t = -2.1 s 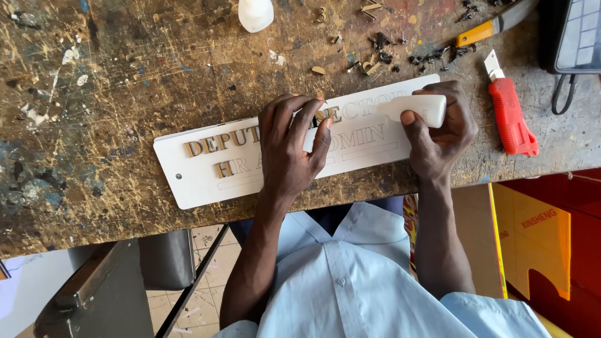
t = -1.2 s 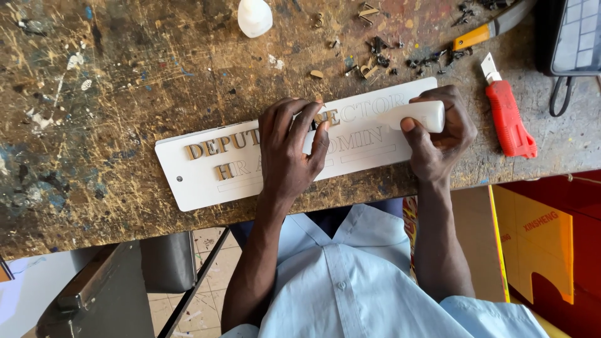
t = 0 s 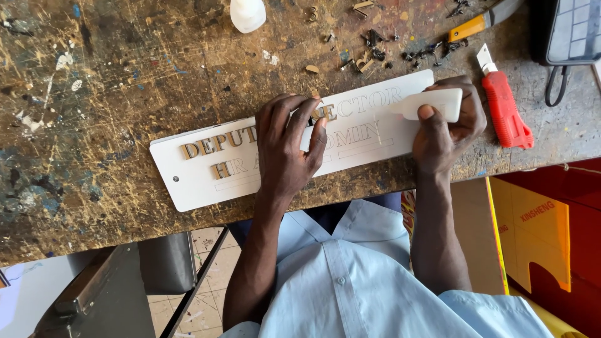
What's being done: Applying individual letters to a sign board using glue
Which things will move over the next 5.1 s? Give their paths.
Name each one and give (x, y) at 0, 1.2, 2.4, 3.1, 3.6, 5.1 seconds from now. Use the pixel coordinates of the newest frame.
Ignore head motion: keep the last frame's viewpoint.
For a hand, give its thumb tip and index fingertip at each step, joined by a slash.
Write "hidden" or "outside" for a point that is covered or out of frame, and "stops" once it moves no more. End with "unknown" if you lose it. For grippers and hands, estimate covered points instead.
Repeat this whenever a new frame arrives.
white plastic glue bottle: (434, 105) (429, 9) stops
gold letter C: (313, 119) (338, 114) hidden hidden hidden (348, 109)
left hand: (321, 119)/(320, 97) (343, 125)/(344, 98) (343, 118)/(350, 95) stops
right hand: (428, 107)/(437, 89) (383, 105)/(394, 90) (354, 113)/(354, 101) (354, 112)/(352, 100) (353, 113)/(351, 100) (364, 108)/(354, 103)

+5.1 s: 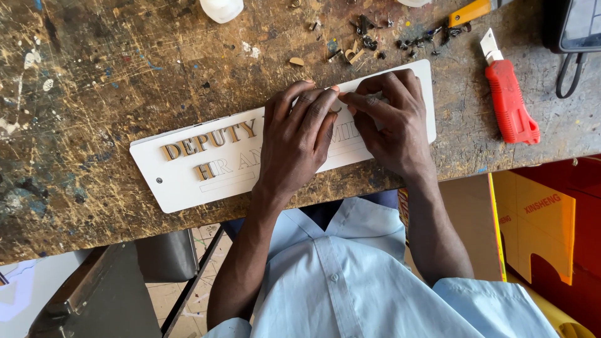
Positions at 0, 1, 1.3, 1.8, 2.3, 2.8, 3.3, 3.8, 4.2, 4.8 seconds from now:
left hand: (334, 112)/(340, 88) (334, 112)/(339, 88) (334, 112)/(340, 88) (329, 114)/(336, 86) (325, 121)/(335, 93) (322, 119)/(318, 95) (305, 120)/(304, 100) (337, 145)/(323, 87) (333, 184)/(337, 87) (328, 169)/(334, 77)
right hand: (354, 103)/(342, 98) (355, 103)/(342, 98) (354, 102)/(342, 99) (353, 102)/(340, 98) (396, 88)/(379, 72) (412, 84)/(414, 82) (414, 83)/(409, 77) (456, 77)/(450, 68) (452, 91)/(465, 68) (482, 108)/(489, 79)

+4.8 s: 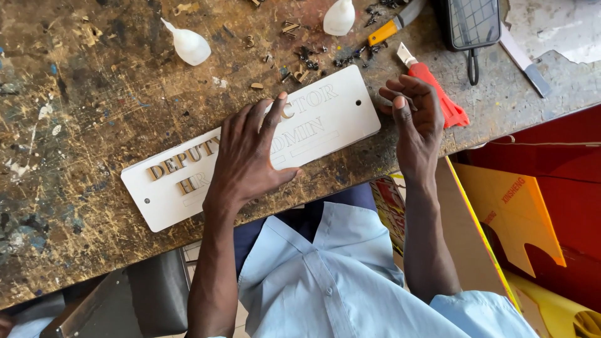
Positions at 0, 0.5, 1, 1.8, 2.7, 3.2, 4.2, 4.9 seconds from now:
white sign board with gold lettering: (254, 148) (257, 142) (214, 137) (260, 120) (256, 88) (256, 89) (265, 91) (245, 105)
left hand: (297, 174)/(282, 92) (297, 174)/(279, 93) (263, 164)/(226, 85) (307, 143)/(299, 75) (169, 193)/(170, 188) (203, 181)/(198, 170) (299, 186)/(286, 157) (240, 203)/(217, 178)
right hand: (398, 96)/(401, 76) (390, 101)/(393, 77) (378, 107)/(377, 84) (372, 108)/(367, 85) (391, 71)/(381, 48) (398, 72)/(390, 47) (393, 77)/(387, 56) (365, 82)/(358, 60)

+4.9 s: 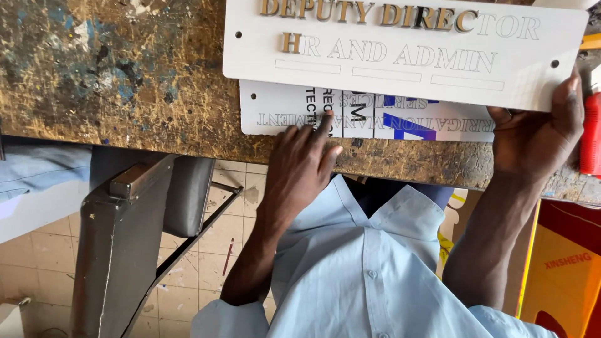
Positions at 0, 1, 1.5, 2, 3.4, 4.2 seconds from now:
white sign board with gold lettering: (402, 49) (378, 87) (380, 93) (377, 97) stops
left hand: (340, 148)/(328, 112) (379, 153)/(374, 75) (371, 152)/(386, 48) (367, 143)/(398, 52) (386, 142)/(396, 50) (413, 72)/(421, 57)
right hand: (566, 83)/(558, 55) (542, 108)/(541, 80) (533, 107)/(535, 83) (525, 106)/(532, 90) (537, 95)/(537, 86) (505, 88)/(510, 72)

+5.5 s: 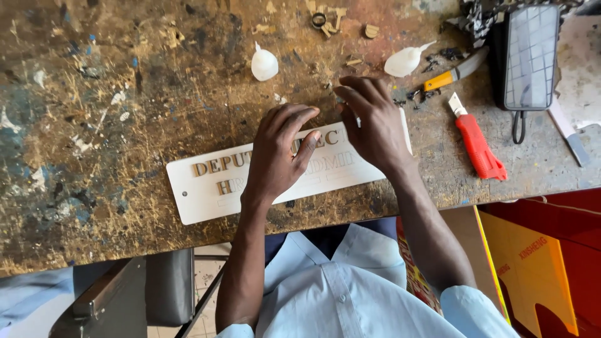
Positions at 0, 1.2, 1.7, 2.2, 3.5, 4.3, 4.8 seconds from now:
white plastic glue bottle: (404, 62) (404, 62) (404, 62) (404, 62) (406, 130) (403, 137) (401, 136)
gold letter T: hidden (331, 97) (326, 149) (312, 158) (324, 140) stops
left hand: (316, 132)/(318, 111) (309, 142)/(308, 118) (323, 170)/(324, 151) (315, 172)/(310, 156) (328, 150)/(320, 135) stops
right hand: (344, 104)/(335, 91) (330, 103)/(326, 90) (318, 158)/(325, 145) (314, 167)/(318, 153) (399, 131)/(403, 123) (395, 140)/(403, 131) (392, 139)/(401, 131)

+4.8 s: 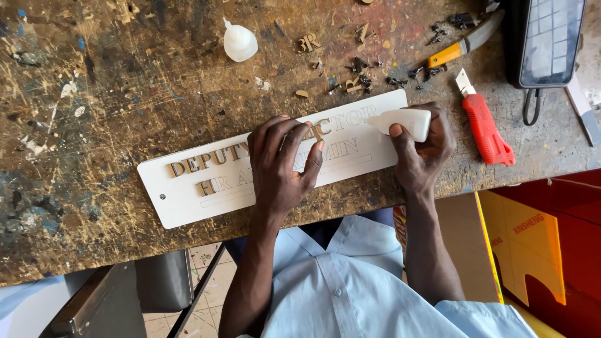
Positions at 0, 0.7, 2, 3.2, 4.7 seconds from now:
white plastic glue bottle: (404, 124) (406, 126) (399, 125) (412, 123) (419, 32)
gold letter T: (316, 131) (316, 132) (315, 132) (315, 132) (330, 129)
left hand: (319, 145)/(311, 126) (320, 143)/(311, 125) (319, 144)/(312, 126) (318, 143)/(310, 126) (331, 138)/(324, 122)
right hand: (395, 130)/(404, 118) (396, 129)/(406, 117) (391, 131)/(401, 117) (404, 125)/(411, 116) (409, 46)/(427, 23)

